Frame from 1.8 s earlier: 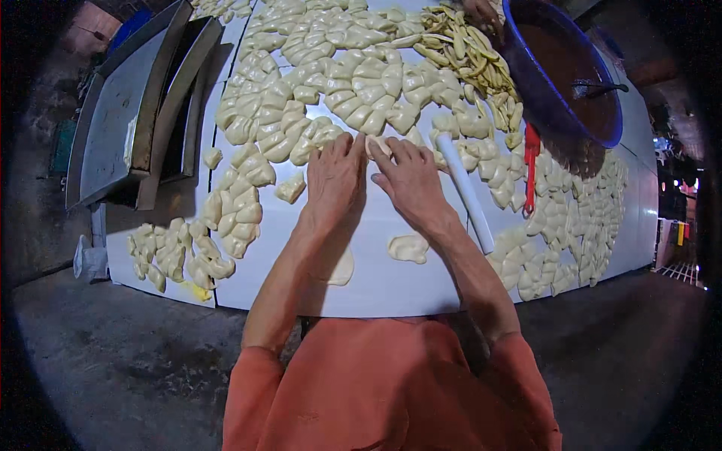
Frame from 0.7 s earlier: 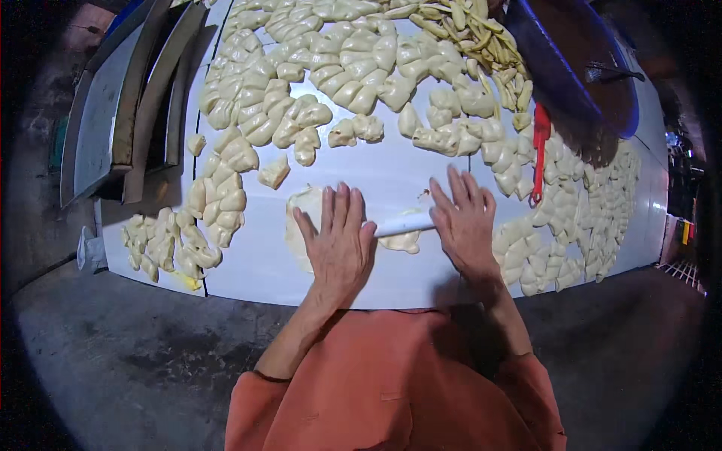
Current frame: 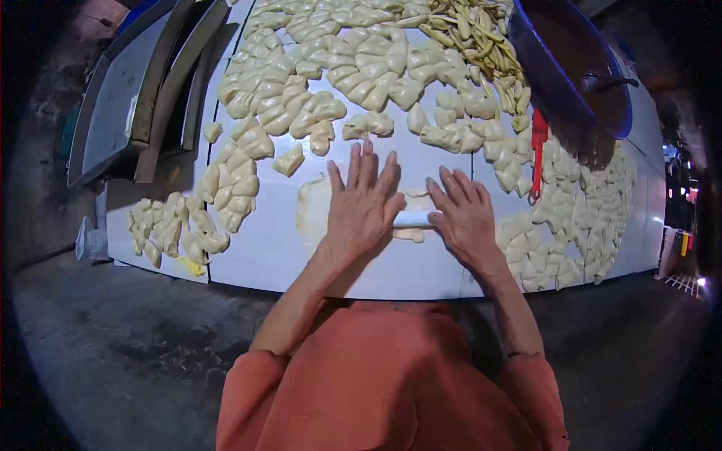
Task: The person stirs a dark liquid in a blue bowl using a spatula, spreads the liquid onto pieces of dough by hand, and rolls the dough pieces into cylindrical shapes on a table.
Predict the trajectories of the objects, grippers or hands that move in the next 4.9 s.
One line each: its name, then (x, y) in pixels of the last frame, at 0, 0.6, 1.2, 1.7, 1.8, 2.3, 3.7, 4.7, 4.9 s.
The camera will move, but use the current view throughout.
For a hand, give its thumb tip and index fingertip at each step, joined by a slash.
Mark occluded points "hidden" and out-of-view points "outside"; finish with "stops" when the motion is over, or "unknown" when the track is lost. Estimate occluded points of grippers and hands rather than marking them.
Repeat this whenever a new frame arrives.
white rolling pin: (411, 219) (413, 233) (409, 233) (404, 231) (404, 227) (405, 172) (430, 221) (422, 210) (425, 218)
left hand: (399, 198)/(394, 155) (397, 245)/(383, 204) (414, 248)/(398, 194) (397, 248)/(380, 204) (393, 238)/(376, 199) (382, 127)/(359, 92) (399, 237)/(394, 202) (392, 204)/(384, 169) (397, 217)/(393, 178)
right hand: (429, 224)/(434, 189) (433, 245)/(432, 214) (428, 229)/(431, 198) (421, 245)/(423, 211) (421, 232)/(423, 198) (421, 125)/(437, 92) (445, 244)/(457, 228) (417, 262)/(416, 244) (429, 259)/(431, 239)

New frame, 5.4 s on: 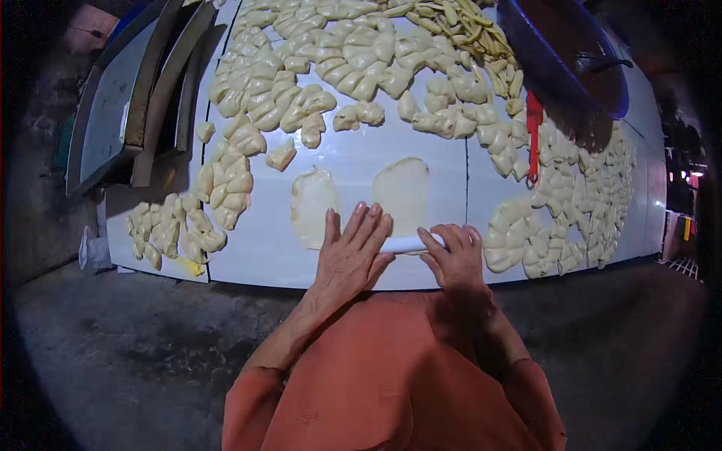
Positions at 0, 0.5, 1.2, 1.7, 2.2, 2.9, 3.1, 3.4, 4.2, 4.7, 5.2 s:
white rolling pin: (406, 244) (411, 246) (460, 182) stops
red spatula: (534, 135) (534, 135) (534, 135) (534, 129) (578, 120) (556, 73) (559, 74) (564, 74) (560, 70) (562, 58) (519, 152)
left hand: (389, 256)/(387, 217) (378, 255)/(368, 212) (404, 211)/(383, 162) (339, 219)/(302, 177) (306, 247)/(270, 222) (298, 242)/(269, 224) (299, 241)/(268, 223) (299, 242)/(266, 223) (301, 242)/(268, 222) (296, 244)/(264, 225) (300, 242)/(267, 220)
right hand: (424, 257)/(423, 229) (430, 265)/(436, 236) (401, 205)/(414, 171) (525, 139)/(539, 131) (579, 138)/(580, 129) (558, 76)/(556, 75) (561, 75)/(560, 83) (566, 75)/(563, 83) (561, 69)/(558, 79) (562, 61)/(559, 69) (518, 161)/(517, 152)

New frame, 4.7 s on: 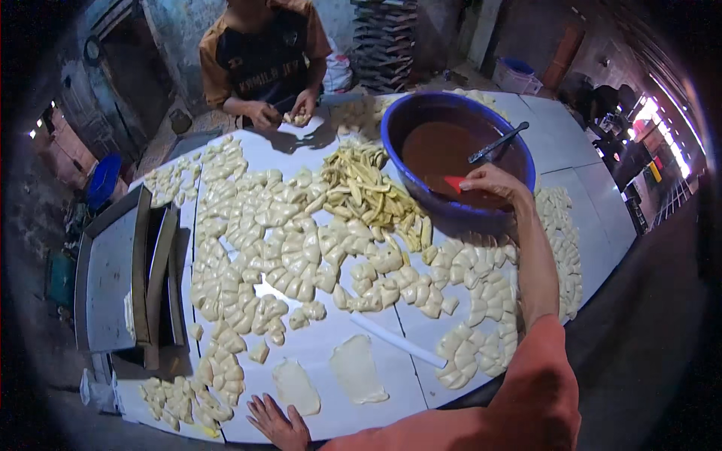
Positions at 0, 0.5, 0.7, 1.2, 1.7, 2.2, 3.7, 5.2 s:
red spatula: (460, 184) (431, 307) (396, 362) (387, 376) (390, 383) (391, 377) (469, 261) (467, 189)
right hand: (459, 188)/(462, 192) (435, 312)/(436, 300) (405, 364)/(414, 350) (399, 376)/(414, 373) (405, 382)/(411, 378) (407, 379)/(409, 373) (470, 273)/(469, 272) (468, 192)/(476, 197)

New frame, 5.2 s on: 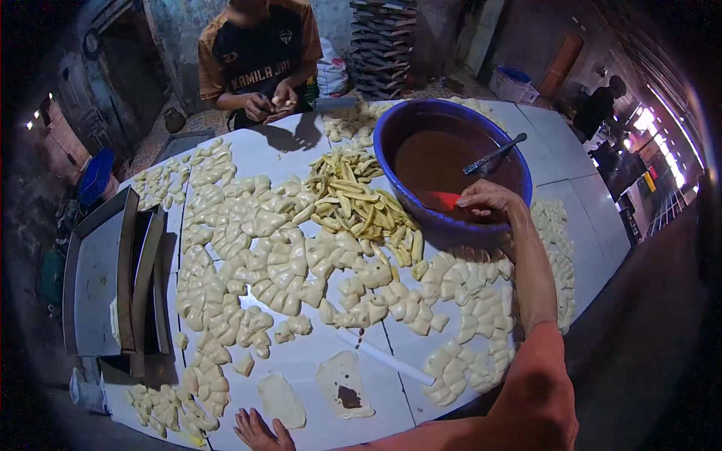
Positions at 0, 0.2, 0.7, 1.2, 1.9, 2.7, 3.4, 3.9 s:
red spatula: (453, 201) (434, 203) (322, 378) (291, 404) (299, 399) (311, 401) (479, 244) (463, 275)
right hand: (454, 203)/(462, 209) (442, 208)/(453, 215) (341, 375)/(342, 364) (320, 401)/(315, 396) (321, 396)/(322, 392) (326, 403)/(330, 396) (493, 250)/(491, 240) (467, 281)/(467, 284)

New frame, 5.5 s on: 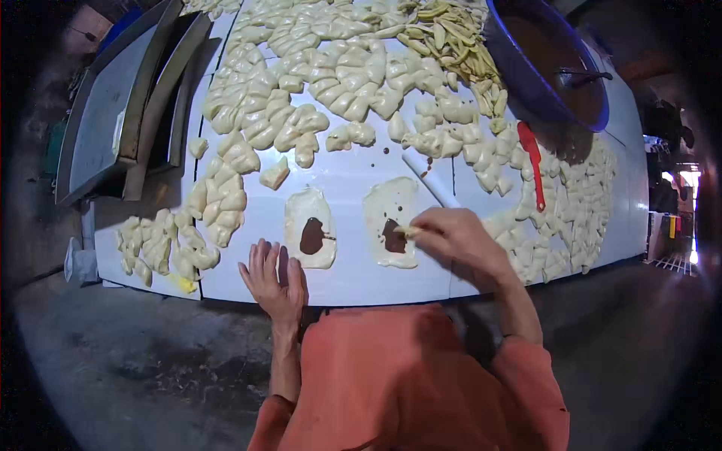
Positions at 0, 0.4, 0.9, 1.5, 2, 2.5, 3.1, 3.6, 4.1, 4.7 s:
white rolling pin: (442, 196) (442, 196) (504, 180) (499, 193) stops
piece of pale dough: (390, 223) (390, 223) (390, 223) (395, 222) (392, 219) (393, 215) (394, 210) (391, 205) (396, 205) (394, 190)
left hand: (291, 262)/(275, 245) (357, 272)/(352, 257) (381, 268)/(382, 261) (383, 261)/(380, 254) (376, 246)/(377, 232) (380, 235)/(374, 228) (379, 235)/(379, 222) (374, 221)/(376, 207) (376, 219)/(377, 197) (376, 204)/(381, 190)
right hand: (424, 232)/(421, 220) (421, 234)/(423, 221) (489, 202)/(512, 182) (414, 266)/(415, 254) (414, 244)/(413, 226) (413, 224)/(424, 219) (410, 231)/(407, 213) (410, 223)/(405, 201) (407, 225)/(408, 208) (411, 200)/(408, 180)

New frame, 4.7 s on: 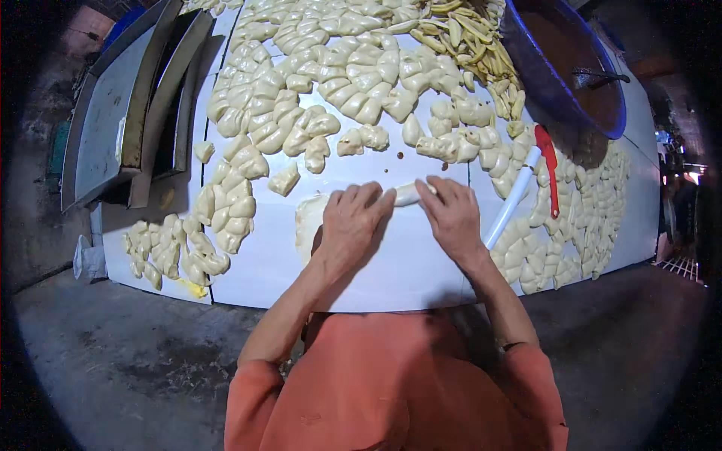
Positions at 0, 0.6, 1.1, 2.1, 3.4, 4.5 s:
piece of pale dough: (406, 195) (407, 185) (415, 247) (406, 242) stops
left hand: (387, 210)/(393, 196) (392, 196)/(395, 179) (393, 259)/(395, 235) (285, 264)/(280, 250) (335, 286)/(332, 277) (335, 287)/(333, 277)
right hand: (423, 205)/(421, 185) (420, 191)/(418, 174) (430, 225)/(447, 195) (539, 139)/(528, 125) (492, 112)/(496, 111) (482, 81)/(482, 86)

